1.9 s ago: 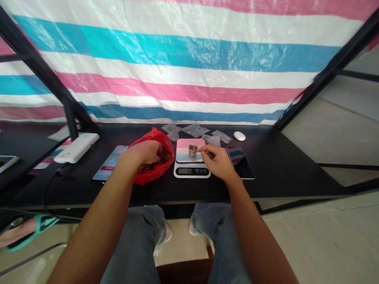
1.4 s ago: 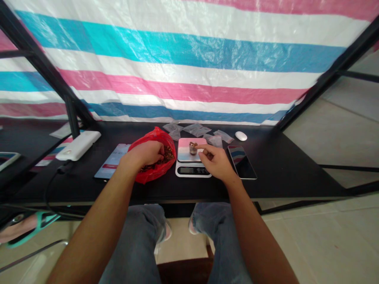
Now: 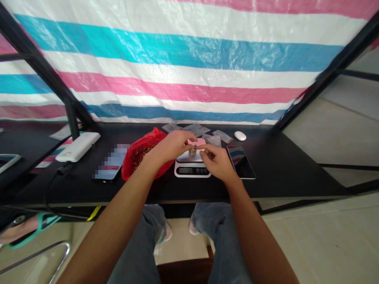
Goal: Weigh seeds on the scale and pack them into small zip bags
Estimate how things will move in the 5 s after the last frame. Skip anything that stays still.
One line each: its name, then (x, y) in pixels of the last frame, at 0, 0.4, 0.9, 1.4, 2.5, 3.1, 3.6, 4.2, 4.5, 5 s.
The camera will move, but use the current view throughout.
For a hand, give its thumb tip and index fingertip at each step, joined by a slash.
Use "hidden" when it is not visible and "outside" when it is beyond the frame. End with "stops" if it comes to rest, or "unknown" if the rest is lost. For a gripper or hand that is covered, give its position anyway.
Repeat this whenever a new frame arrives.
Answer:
left hand: (194, 145)/(197, 142) (181, 139)/(184, 141) (163, 156)/(168, 156) (172, 146)/(176, 148) (192, 144)/(197, 149) (190, 142)/(199, 145) (192, 143)/(199, 142) (176, 152)/(178, 154) (183, 146)/(184, 148) (185, 143)/(187, 144)
right hand: (200, 153)/(194, 150) (204, 149)/(199, 148) stops

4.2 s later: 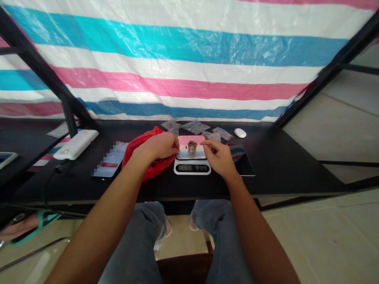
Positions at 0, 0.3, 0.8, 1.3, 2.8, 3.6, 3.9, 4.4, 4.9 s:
left hand: (176, 149)/(177, 152) (182, 144)/(184, 145) (184, 140)/(186, 141) (193, 140)/(195, 141) (164, 149)/(167, 152) (191, 140)/(194, 142) (193, 140)/(194, 143) (193, 139)/(196, 140) (191, 138)/(195, 140)

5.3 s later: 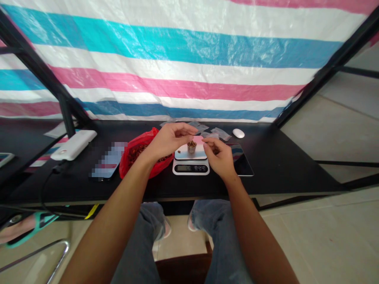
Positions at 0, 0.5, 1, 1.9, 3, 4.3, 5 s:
small clear zip bag: hidden hidden hidden hidden hidden (213, 137) (170, 148)
left hand: (195, 138)/(198, 134) (198, 135)/(194, 131) (178, 149)/(179, 150) (184, 141)/(183, 144) (190, 136)/(193, 141) (168, 144)/(172, 143) (172, 145)/(176, 141)
right hand: (203, 145)/(200, 141) (196, 140)/(197, 139) (201, 140)/(200, 142) (199, 140)/(197, 143) (202, 141)/(201, 144) (213, 138)/(218, 129) (190, 148)/(188, 137)

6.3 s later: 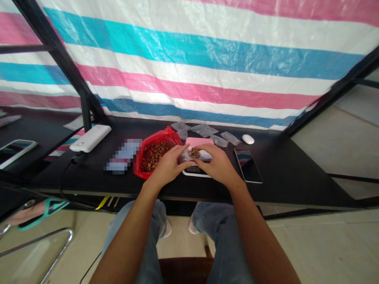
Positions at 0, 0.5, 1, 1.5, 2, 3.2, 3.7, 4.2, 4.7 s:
small clear plastic cup: (195, 153) (194, 156) (190, 149) (190, 145) (193, 143) (204, 149) stops
small clear zip bag: (186, 157) (187, 160) (185, 156) (185, 153) (184, 151) (177, 149) (174, 150) (185, 160) (189, 160)
left hand: (195, 164)/(192, 144) (196, 166)/(194, 146) (196, 158)/(193, 142) (194, 153)/(190, 137) (195, 153)/(185, 133) (182, 147)/(175, 132) (181, 143)/(180, 143) (192, 159)/(192, 156) (192, 160)/(191, 156)
right hand: (195, 159)/(192, 151) (197, 161)/(190, 153) (191, 150)/(187, 142) (189, 146)/(187, 135) (194, 146)/(196, 131) (232, 158)/(231, 153) (239, 182)/(235, 181) (200, 149)/(200, 144) (200, 154)/(197, 149)

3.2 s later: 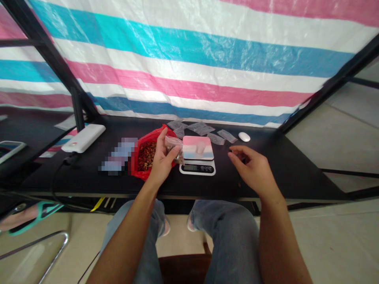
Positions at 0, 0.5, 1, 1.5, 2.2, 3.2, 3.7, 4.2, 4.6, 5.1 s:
small clear zip bag: (174, 148) (171, 148) (182, 158) (186, 159) (189, 158) (193, 164) stops
left hand: (178, 146)/(171, 130) (178, 142)/(177, 142) (189, 157)/(189, 155) (189, 158)/(188, 154) (185, 150)/(186, 156) (195, 155)/(193, 158) (197, 157)/(194, 159) (197, 155)/(194, 157) (193, 152)/(191, 155) (196, 158)/(197, 161)
right hand: (229, 155)/(228, 151) (236, 179)/(232, 179) (197, 147)/(197, 142) (197, 152)/(194, 147) (199, 153)/(198, 155) (196, 158)/(196, 160) (198, 158)/(198, 162) (200, 157)/(200, 161) (200, 159)/(200, 163) (199, 161)/(204, 165)

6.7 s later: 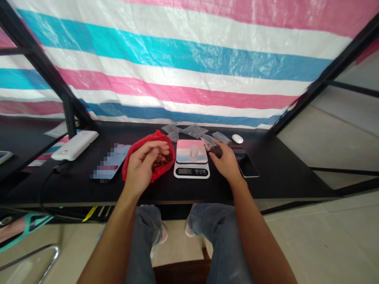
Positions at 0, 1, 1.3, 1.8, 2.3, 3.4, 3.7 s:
left hand: (159, 148)/(166, 146) (135, 141)/(141, 139) (132, 135)/(132, 127) (166, 164)/(173, 156) (159, 153)/(163, 154) (153, 157)/(162, 158) (151, 165)/(157, 161)
right hand: (212, 152)/(213, 144) (220, 155)/(222, 153) (216, 153)/(220, 150) (214, 152)/(213, 153) (213, 153)/(211, 156) (187, 163)/(183, 163) (154, 160)/(147, 165)

